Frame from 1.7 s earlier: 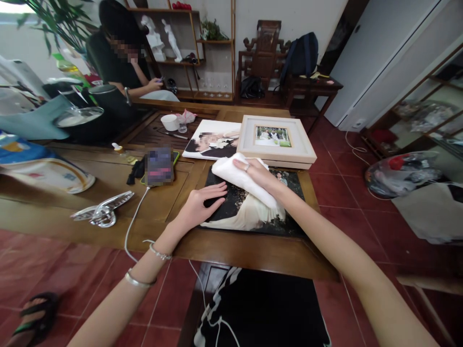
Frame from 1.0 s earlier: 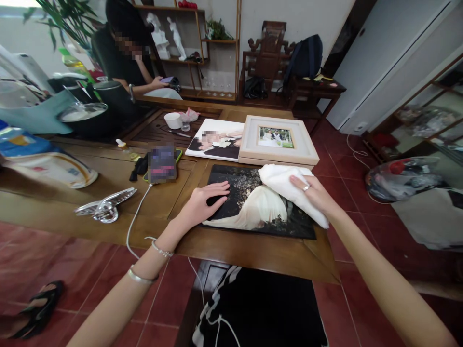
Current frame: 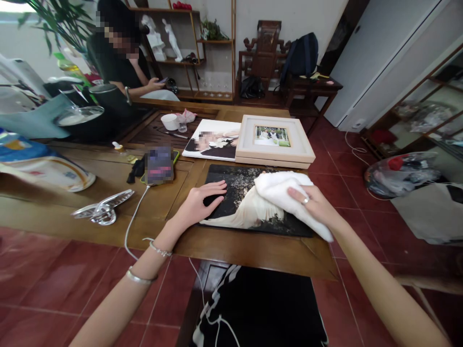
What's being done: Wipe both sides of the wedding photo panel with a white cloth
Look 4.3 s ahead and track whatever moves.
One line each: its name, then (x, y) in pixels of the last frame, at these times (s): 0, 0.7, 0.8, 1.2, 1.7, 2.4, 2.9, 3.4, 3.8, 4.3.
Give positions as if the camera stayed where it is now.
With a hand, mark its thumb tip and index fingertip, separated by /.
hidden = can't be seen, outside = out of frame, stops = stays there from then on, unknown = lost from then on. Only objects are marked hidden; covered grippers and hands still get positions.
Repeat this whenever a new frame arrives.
white cloth: (288, 196) (288, 229) (287, 228) (277, 188) (271, 217) (263, 188) (259, 226) (257, 182) (258, 209) (284, 196)
right hand: (287, 189)/(299, 203) (284, 241)/(292, 256) (282, 240)/(293, 257) (270, 179)/(285, 193) (259, 228)/(265, 239) (249, 183)/(261, 197) (244, 243)/(253, 252) (244, 173)/(260, 186) (240, 215)/(254, 227) (273, 188)/(290, 205)

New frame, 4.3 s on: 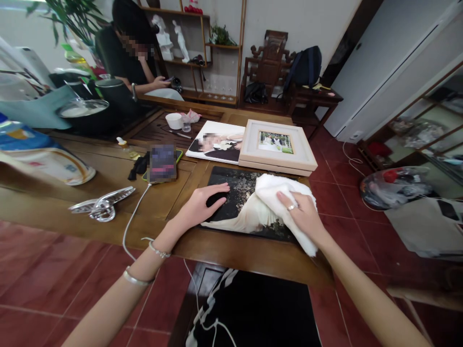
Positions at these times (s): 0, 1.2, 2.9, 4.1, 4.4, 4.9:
wedding photo panel: (255, 202) (255, 202) (338, 155) (243, 215) (241, 212) (241, 210)
white cloth: (287, 202) (248, 182) (386, 238) (354, 203) (342, 211) (350, 194)
left hand: (226, 199)/(231, 190) (229, 205)/(235, 195) (230, 207)/(225, 195) (208, 202)/(205, 199) (207, 201)/(205, 199) (213, 208)/(200, 196)
right hand: (277, 194)/(293, 211) (239, 164)/(243, 178) (331, 199)/(368, 179) (345, 227)/(358, 238) (355, 209)/(352, 202) (347, 203)/(360, 199)

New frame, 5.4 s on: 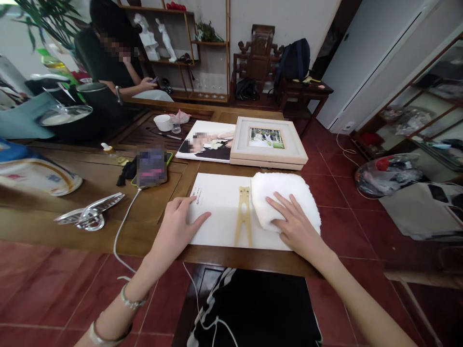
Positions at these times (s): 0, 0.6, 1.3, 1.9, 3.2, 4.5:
white cloth: (285, 202) (286, 203) (279, 192) (283, 215) (269, 192) (246, 237)
left hand: (208, 212)/(198, 197) (211, 205)/(216, 189) stops
right hand: (286, 222)/(274, 227) (283, 222)/(274, 224) (270, 206)/(266, 203) (273, 235)/(274, 242) (251, 191)/(251, 197) (225, 269)/(218, 260)

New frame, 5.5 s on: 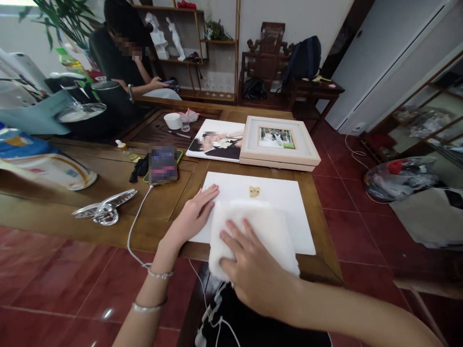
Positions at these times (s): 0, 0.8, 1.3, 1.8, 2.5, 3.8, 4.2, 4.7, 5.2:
white cloth: (252, 239) (236, 228) (254, 184) (242, 176) (303, 232) (300, 221) (290, 191) (301, 239) (287, 194)
left hand: (215, 202)/(223, 191) (204, 202)/(216, 180) (221, 210)/(228, 198) (222, 209)/(227, 198) (221, 208)/(225, 191) (221, 208)/(224, 191) unknown
right hand: (229, 271)/(221, 259) (227, 266)/(218, 262) (232, 189)/(237, 193) (224, 181)/(228, 185) (288, 252)/(288, 258) (283, 235)/(294, 244) (274, 189)/(284, 198) (287, 262)/(290, 263) (273, 185)/(272, 190)

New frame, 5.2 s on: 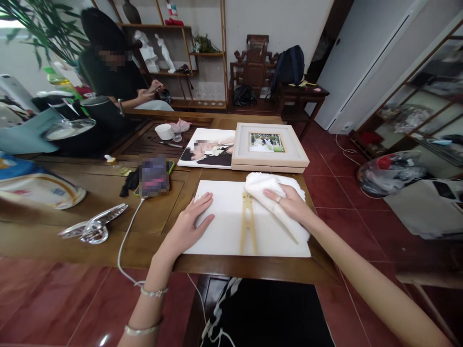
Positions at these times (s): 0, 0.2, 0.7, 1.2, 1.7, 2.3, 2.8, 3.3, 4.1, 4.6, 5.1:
white cloth: (278, 198) (270, 195) (268, 242) (261, 192) (259, 235) (247, 194) (251, 246) (247, 194) (248, 214) (223, 187) (271, 190)
right hand: (264, 190)/(263, 194) (253, 201)/(256, 208) (261, 275)/(249, 271) (244, 196)/(248, 203) (246, 270)/(237, 266) (228, 210)/(229, 212) (230, 283)/(222, 271) (228, 207)/(224, 205) (226, 228)/(223, 223) (200, 189)/(205, 194) (254, 183)/(257, 189)

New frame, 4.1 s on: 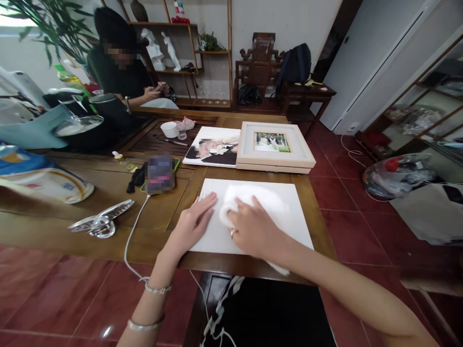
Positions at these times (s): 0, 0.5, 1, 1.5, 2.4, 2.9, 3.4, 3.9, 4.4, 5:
white cloth: (253, 214) (227, 186) (277, 191) (305, 236) (293, 205) (302, 239) (282, 195) (285, 240) (272, 195) (261, 235)
right hand: (231, 227)/(227, 222) (205, 187)/(210, 192) (260, 183)/(262, 188) (289, 253)/(292, 257) (278, 211)/(290, 221) (292, 251)/(293, 253) (268, 187)/(269, 195) (268, 254)/(270, 257) (256, 191)/(267, 202) (245, 265)/(237, 258)

